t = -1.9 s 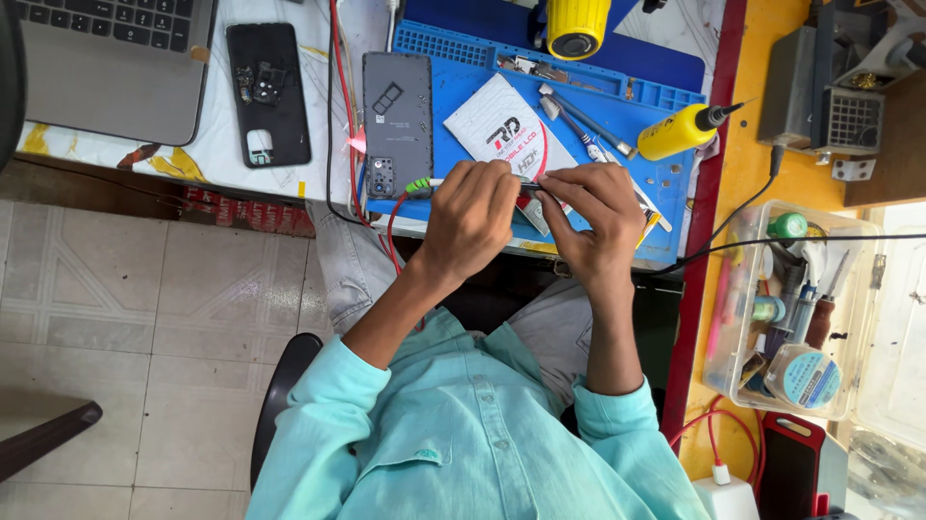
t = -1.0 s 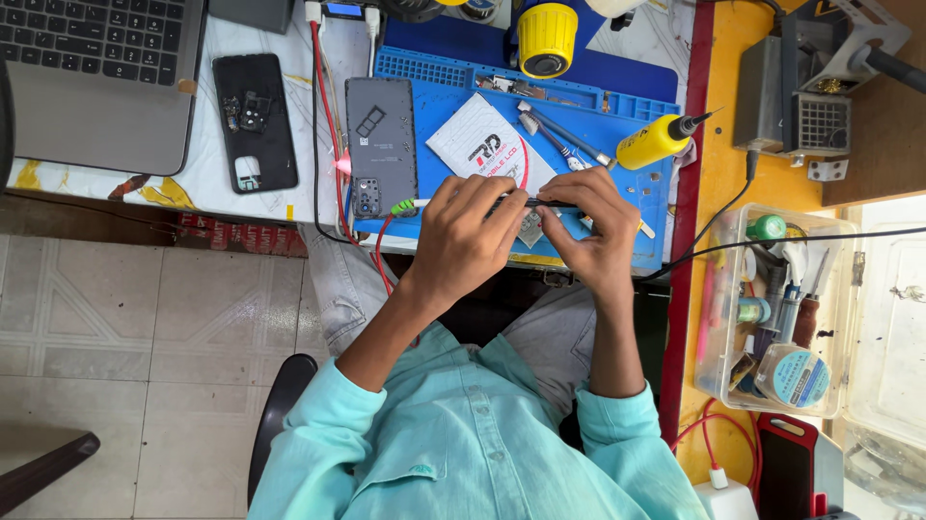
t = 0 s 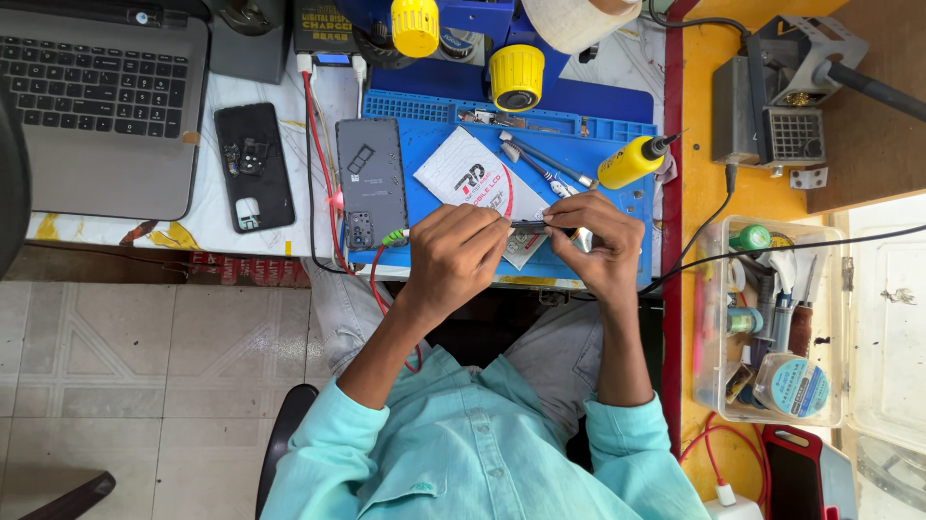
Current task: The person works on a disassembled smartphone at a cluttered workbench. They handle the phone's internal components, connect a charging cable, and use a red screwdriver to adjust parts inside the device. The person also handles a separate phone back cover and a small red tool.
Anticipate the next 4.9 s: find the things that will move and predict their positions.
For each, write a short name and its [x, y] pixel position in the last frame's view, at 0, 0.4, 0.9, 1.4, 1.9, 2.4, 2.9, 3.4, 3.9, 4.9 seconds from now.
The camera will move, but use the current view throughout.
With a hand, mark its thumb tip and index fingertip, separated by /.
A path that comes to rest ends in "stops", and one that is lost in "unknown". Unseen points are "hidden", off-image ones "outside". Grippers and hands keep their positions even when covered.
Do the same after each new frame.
opened smartphone with exposed battery: [532, 224] [519, 229] [500, 228] [510, 232] [501, 231] [510, 244] [519, 246] [517, 246] [505, 241] [523, 225]
red charging cable with green and white plug: [375, 286] [379, 291] [371, 296] [377, 296] [370, 301] [353, 320] [348, 322] [352, 322] [359, 317] [374, 315]
white RD mobile LCD packet: [480, 191] [480, 191] [480, 191] [480, 191] [480, 191] [480, 191] [480, 191] [480, 191] [480, 191] [439, 188]
left hand: [504, 230]/[505, 225] [492, 234]/[496, 218] [450, 235]/[452, 230] [453, 232]/[457, 228] [436, 249]/[430, 235] [461, 274]/[451, 262] [473, 284]/[458, 273] [459, 277]/[451, 262] [458, 268]/[451, 257] [491, 253]/[478, 216]
right hand: [547, 230]/[549, 219] [525, 232]/[521, 217] [512, 240]/[510, 220] [486, 231]/[478, 229] [486, 236]/[486, 223] [492, 252]/[482, 239] [489, 259]/[491, 251] [491, 254]/[481, 246] [485, 254]/[478, 255] [528, 218]/[540, 207]

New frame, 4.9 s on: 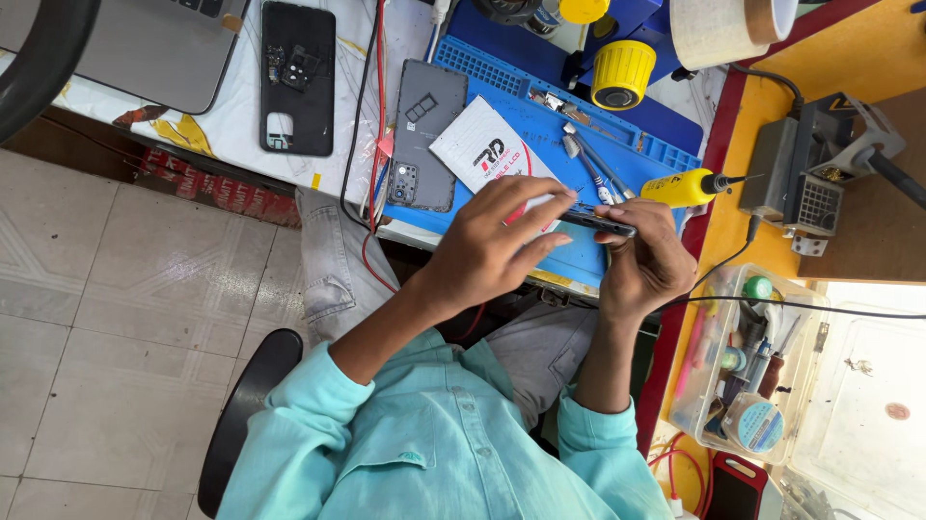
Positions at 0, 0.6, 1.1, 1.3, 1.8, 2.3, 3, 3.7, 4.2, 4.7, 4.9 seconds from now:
opened smartphone with exposed battery: [590, 220] [555, 214] [519, 196] [518, 199] [556, 206] [541, 208] [548, 203] [551, 203] [527, 211] [553, 200] [561, 203]
left hand: [560, 238]/[564, 198] [532, 210]/[535, 199] [495, 205]/[488, 193] [508, 208]/[498, 187] [496, 214]/[509, 201] [500, 209]/[509, 201] [492, 215]/[492, 198] [495, 223]/[496, 209] [502, 225]/[502, 204] [521, 215]/[525, 203] [525, 216]/[530, 200]
right hand: [597, 214]/[614, 206] [568, 208]/[580, 208] [539, 199]/[547, 184] [536, 200]/[538, 187] [532, 213]/[526, 207] [548, 212]/[560, 193] [522, 214]/[528, 199] [515, 219]/[516, 207] [540, 218]/[548, 201] [540, 217]/[546, 198] [567, 214]/[581, 192]

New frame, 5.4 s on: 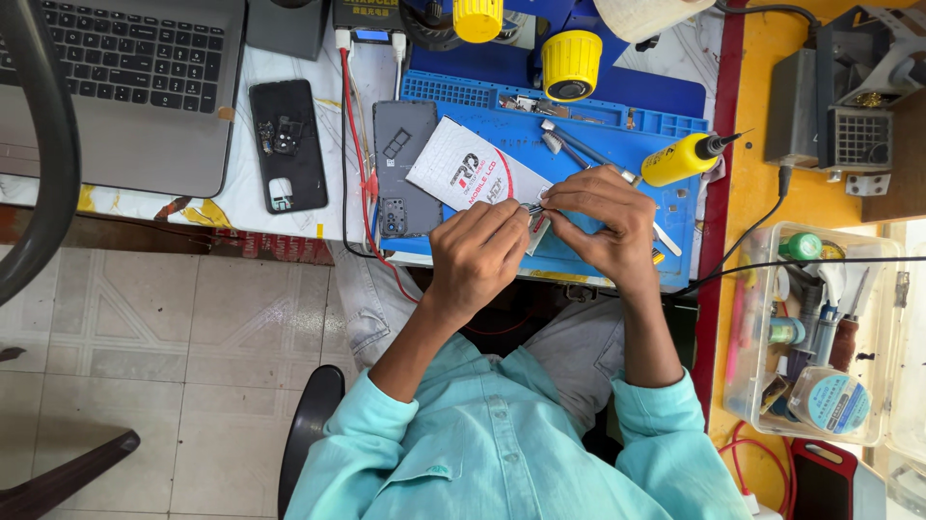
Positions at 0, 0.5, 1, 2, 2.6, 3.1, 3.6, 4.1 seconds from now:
opened smartphone with exposed battery: [541, 208] [550, 206] [545, 207] [554, 230] [482, 251] [430, 256] [428, 244] [427, 220]
red charging cable with green and white plug: [404, 290] [404, 290] [404, 290] [404, 290] [404, 290] [404, 290] [459, 328] [419, 387]
left hand: [522, 221]/[523, 212] [532, 226]/[524, 209] [536, 220]/[524, 202] [529, 241]/[528, 234] [494, 267]/[473, 218] [434, 267]/[426, 227] [425, 246]/[413, 206] [424, 215]/[408, 174]
right hand: [546, 216]/[548, 202] [569, 205]/[572, 192] [560, 209]/[565, 193] [596, 243]/[563, 211] [576, 279]/[556, 274] [502, 255]/[512, 236] [521, 305]/[515, 305] [534, 351]/[524, 337]

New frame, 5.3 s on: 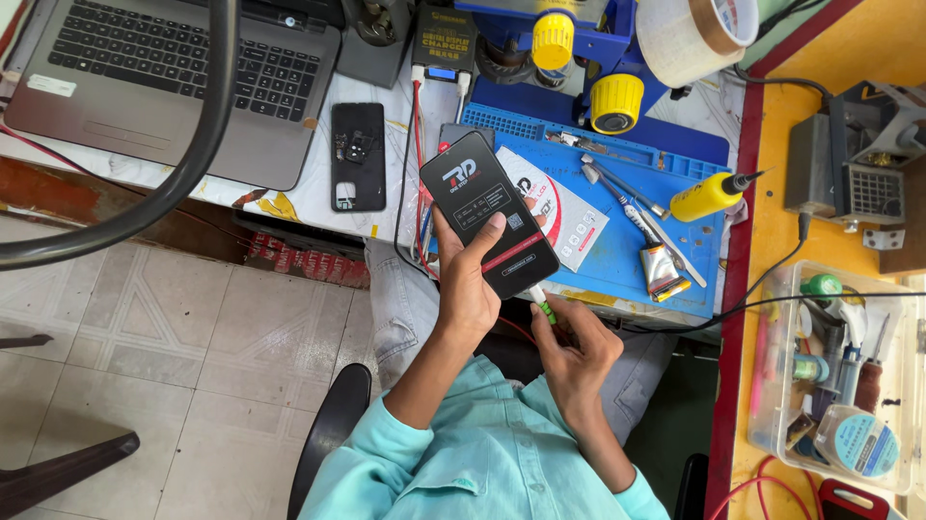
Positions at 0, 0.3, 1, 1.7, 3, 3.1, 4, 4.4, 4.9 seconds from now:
opened smartphone with exposed battery: [489, 215] [523, 251] [564, 295] [560, 299] [570, 320] [571, 327] [522, 281] [476, 281] [490, 291]
red charging cable with green and white plug: [503, 321] [437, 311] [431, 305] [433, 296] [435, 295] [435, 296] [454, 292] [437, 276] [448, 297]
left hand: [501, 218]/[471, 178] [540, 265]/[519, 212] [555, 277]/[546, 258] [550, 284]/[546, 266] [561, 319]/[562, 289] [569, 329]/[569, 293] [521, 299]/[496, 246] [465, 268]/[464, 240] [489, 289]/[482, 245]
right hand: [535, 308]/[548, 295] [554, 308]/[555, 291] [567, 343]/[570, 329] [567, 346]/[568, 329] [575, 362]/[577, 341] [579, 367]/[580, 344] [557, 328]/[564, 315] [527, 308]/[534, 283] [548, 257]/[592, 207]

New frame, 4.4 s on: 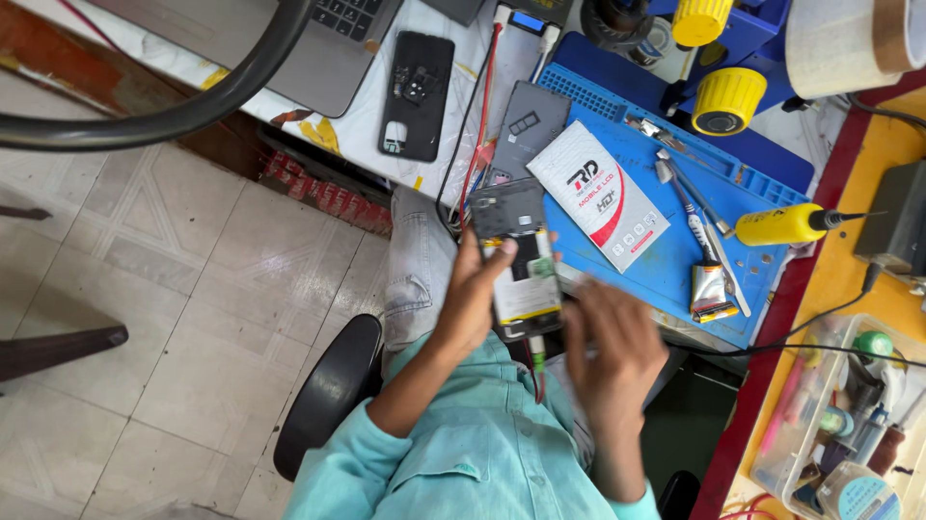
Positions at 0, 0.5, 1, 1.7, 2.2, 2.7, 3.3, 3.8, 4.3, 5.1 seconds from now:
opened smartphone with exposed battery: [518, 260] [531, 274] [614, 247] [611, 232] [612, 230] [607, 228] [644, 226] [600, 237] [632, 232] [622, 235]
red charging cable with green and white plug: [463, 243] [465, 264] [491, 295] [556, 341] stops
white RD mobile LCD packet: [598, 195] [617, 207] [605, 218] stops
left hand: [511, 244]/[514, 213] [532, 272]/[531, 223] [621, 242]/[614, 215] [604, 239]/[584, 189] [606, 243]/[590, 183] [609, 252]/[604, 193] [613, 259]/[627, 205] [575, 251]/[594, 210] [612, 257]/[634, 214] [613, 261]/[637, 214]
right hand: [569, 300]/[584, 276] [594, 250]/[659, 208] [669, 277]/[665, 261] [585, 289]/[646, 249] [578, 286]/[640, 249] [576, 284]/[646, 237] [604, 290]/[694, 254] [660, 385]/[707, 370] [717, 423]/[746, 415] [676, 419]/[673, 406]

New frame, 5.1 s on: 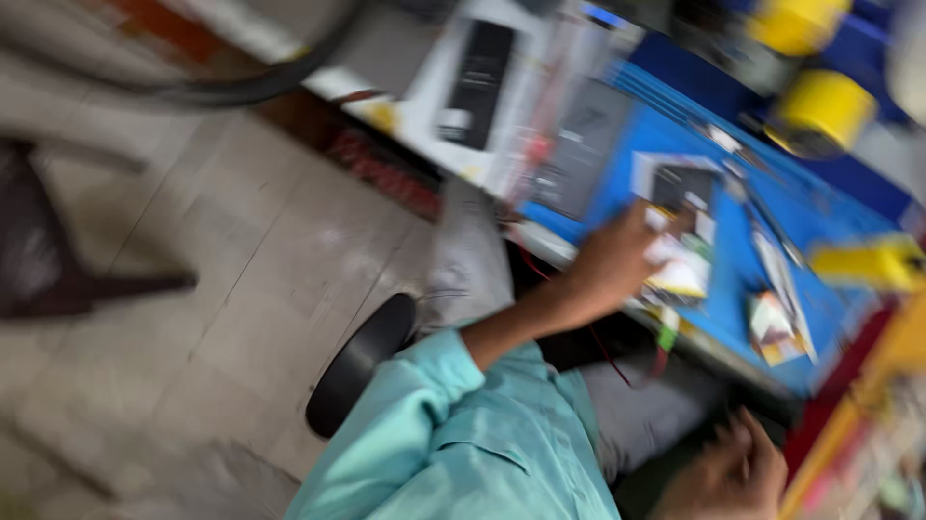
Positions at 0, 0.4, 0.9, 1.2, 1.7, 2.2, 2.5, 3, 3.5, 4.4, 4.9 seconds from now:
opened smartphone with exposed battery: [677, 234] [758, 232] stops
red precision screwdriver: hidden hidden hidden hidden hidden [564, 338] [705, 314] outside [758, 146] [873, 165] [890, 178]
left hand: [667, 262]/[692, 211] [568, 238]/[567, 236] unknown

